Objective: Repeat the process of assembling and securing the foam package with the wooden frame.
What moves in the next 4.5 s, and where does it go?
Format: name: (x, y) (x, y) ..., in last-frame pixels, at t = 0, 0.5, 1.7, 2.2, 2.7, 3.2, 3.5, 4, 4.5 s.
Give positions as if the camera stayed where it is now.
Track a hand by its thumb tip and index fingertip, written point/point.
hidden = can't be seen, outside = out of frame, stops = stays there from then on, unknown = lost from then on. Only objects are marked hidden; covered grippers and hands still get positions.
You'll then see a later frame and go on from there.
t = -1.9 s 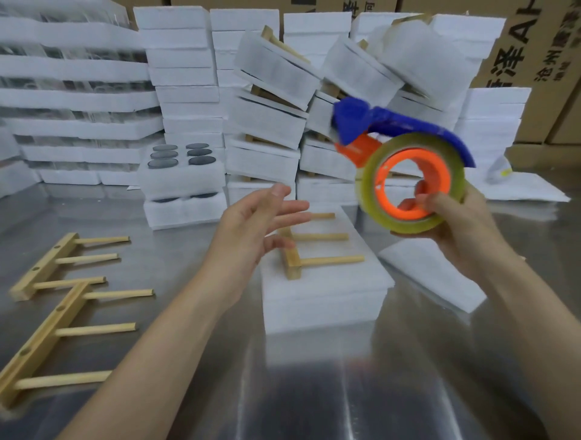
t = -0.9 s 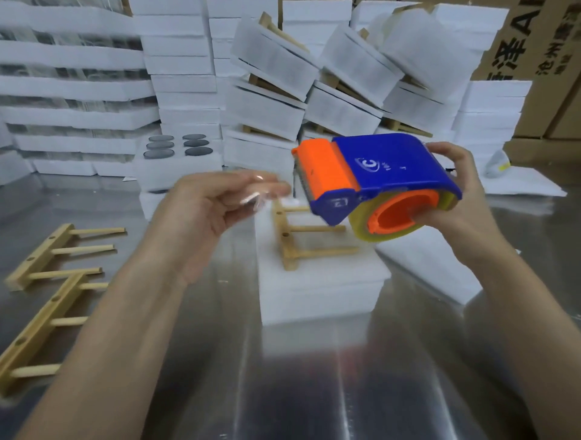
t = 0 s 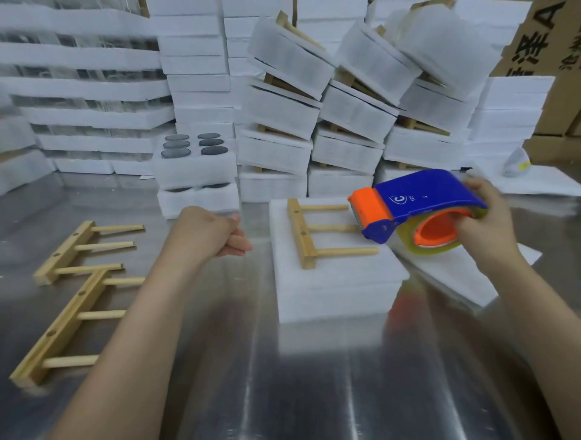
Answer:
blue and orange tape dispenser: (419, 209) (413, 222) (460, 221) (458, 222) (470, 219) (459, 220) (455, 209) stops
left hand: (237, 215)/(242, 233) (258, 256)/(254, 251) (330, 226)/(326, 191) (380, 220)/(371, 222) (385, 210)/(380, 224) (392, 220)/(392, 229) (386, 220)/(388, 226) (390, 217)/(391, 219) (398, 215)/(397, 216)
right hand: (448, 215)/(453, 185) (441, 229)/(438, 206) (487, 231)/(491, 191) (494, 232)/(494, 192) (517, 238)/(511, 184) (509, 225)/(500, 176) (498, 211)/(502, 160) (487, 201)/(515, 159) (495, 196)/(529, 160)

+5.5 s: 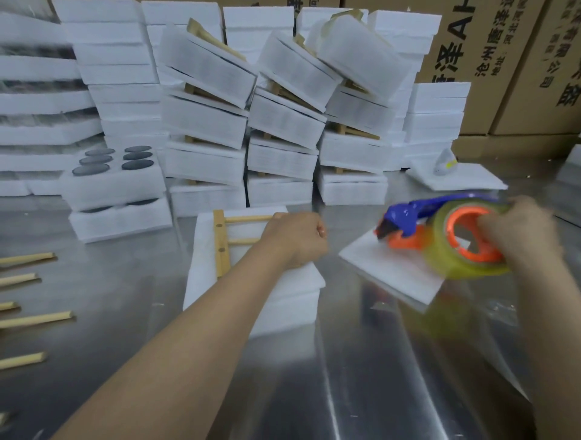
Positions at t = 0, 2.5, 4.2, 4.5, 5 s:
blue and orange tape dispenser: (447, 232) (419, 244) stops
white foam package: (251, 272) hidden (265, 237) (109, 189) (117, 179)
wooden peg frame: (233, 242) hidden (270, 205) (103, 143) (119, 154)

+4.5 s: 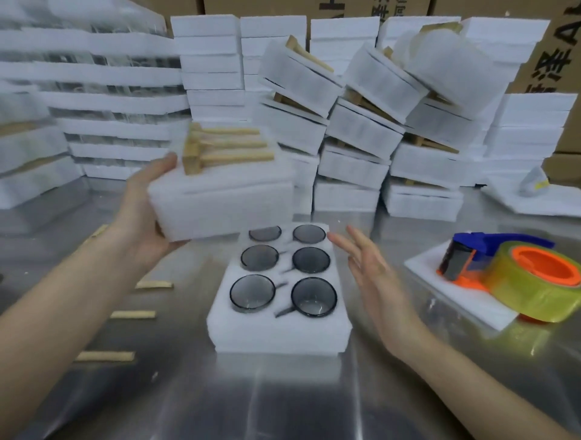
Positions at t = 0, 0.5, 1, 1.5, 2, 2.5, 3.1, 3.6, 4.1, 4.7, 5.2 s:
blue and orange tape dispenser: (516, 272) (516, 272) (516, 272) (516, 272) (517, 262) (532, 254) (459, 263) stops
white foam package: (222, 186) (211, 175) (205, 177) stops
wooden peg frame: (218, 147) (213, 153) (206, 156) stops
foam tray with six glass cups: (281, 286) (281, 286) (281, 286) (308, 274) (317, 284) stops
white foam sheet: (458, 289) (458, 289) (458, 289) (458, 289) (472, 286) (470, 324) (339, 201) (334, 237) (316, 245) (314, 250) (311, 249)
left hand: (180, 157)/(201, 171) (186, 148)/(193, 161) (209, 167)/(207, 149) (275, 244)/(268, 247) (461, 310)/(432, 271) outside/(465, 359) (305, 212)/(299, 187) (260, 219)/(267, 226) (280, 243)/(294, 224) (297, 262)/(286, 219) (290, 247)/(286, 224)
right hand: (356, 252)/(341, 227) (318, 283)/(300, 275) (389, 276)/(369, 260) (514, 235)/(488, 209) (580, 269)/outside (580, 258)/outside (498, 220)/(482, 206) (364, 243)/(354, 232) (355, 240)/(345, 224) (338, 267)/(329, 239) (337, 263)/(327, 244)

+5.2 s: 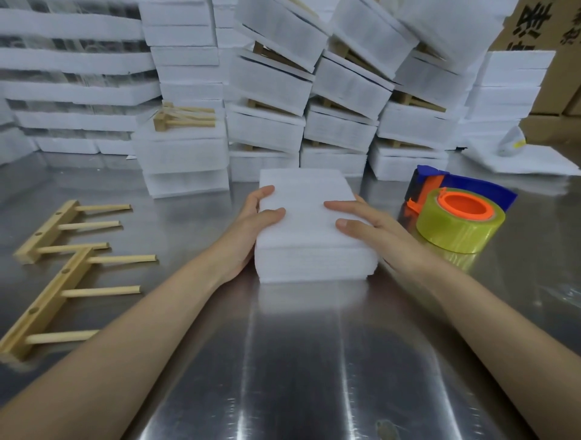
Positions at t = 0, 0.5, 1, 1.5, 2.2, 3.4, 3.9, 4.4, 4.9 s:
blue and orange tape dispenser: (458, 211) (458, 211) (458, 211) (458, 211) (458, 211) (458, 211) (458, 211) (451, 209) (411, 131)
wooden peg frame: (69, 298) (69, 298) (53, 302) (197, 236) (273, 167) (305, 195) stops
left hand: (282, 210)/(277, 187) (287, 206)/(275, 185) (162, 246)/(156, 252) (205, 216)/(187, 212) (246, 148)/(243, 161) (282, 199)/(285, 183) (280, 195)/(284, 180) (281, 195)/(285, 178) (281, 142)/(296, 182)
right hand: (333, 223)/(322, 204) (335, 224)/(321, 204) (336, 225)/(322, 203) (336, 227)/(322, 204) (345, 235)/(324, 235) (328, 216)/(319, 211) (405, 175)/(392, 162) (463, 203)/(475, 214) (418, 171)/(419, 143)

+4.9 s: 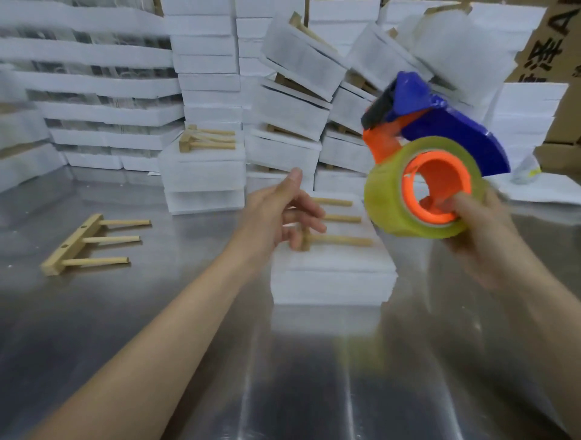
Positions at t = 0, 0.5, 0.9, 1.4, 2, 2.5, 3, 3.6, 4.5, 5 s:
blue and orange tape dispenser: (428, 163) (391, 198) (391, 205) (403, 176) (424, 176) (434, 180) (442, 184) (429, 215) (431, 218) (495, 232)
left hand: (303, 170)/(315, 208) (290, 151)/(346, 203) (308, 171)/(346, 191) (286, 153)/(294, 185) (223, 181)/(219, 196) (241, 191)/(235, 201) (237, 181)/(232, 207) (268, 228)/(257, 254) (348, 206)/(332, 188) (346, 213)/(330, 185)
right hand: (434, 201)/(435, 173) (410, 225)/(417, 177) (411, 226)/(421, 177) (429, 200)/(455, 133) (446, 184)/(470, 141) (455, 180)/(487, 142) (463, 182)/(493, 146) (455, 219)/(464, 187) (456, 228)/(472, 184) (527, 255)/(519, 204)

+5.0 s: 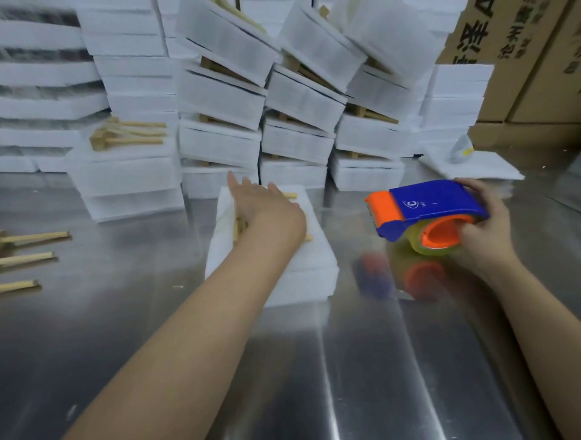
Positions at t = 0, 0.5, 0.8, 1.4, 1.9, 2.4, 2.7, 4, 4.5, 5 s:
blue and orange tape dispenser: (428, 215) (422, 217) (428, 217) (428, 207) (439, 223) (444, 226) stops
wooden peg frame: (123, 134) (123, 134) (123, 134) (123, 134) (123, 134) (123, 134) (123, 134) (289, 196) (303, 211) (279, 207)
foam tray with six glass cups: (295, 278) (295, 278) (295, 278) (295, 278) (295, 278) (295, 278) (295, 278) (294, 262) (308, 268) (298, 263)
white foam sheet: (295, 238) (295, 238) (295, 238) (295, 238) (295, 238) (295, 238) (295, 238) (276, 224) (290, 235) (277, 230)
wooden peg frame: (259, 218) (259, 218) (259, 218) (259, 218) (259, 218) (259, 218) (259, 218) (282, 199) (296, 212) (271, 211)
left hand: (286, 207)/(270, 178) (338, 211)/(338, 214) (339, 208)/(338, 206) (343, 206)/(353, 207) (338, 211)/(341, 220) (340, 214)/(340, 219) (331, 185)/(333, 157) (239, 201)/(226, 168) (230, 199)/(278, 211) (227, 223)/(242, 230)
right hand: (459, 233)/(449, 185) (460, 232)/(447, 185) (462, 232)/(449, 186) (462, 217)/(451, 174) (468, 204)/(486, 207) (353, 233)/(362, 214) (353, 239)/(344, 233) (331, 198)/(307, 208) (351, 196)/(340, 211) (337, 205)/(326, 233)

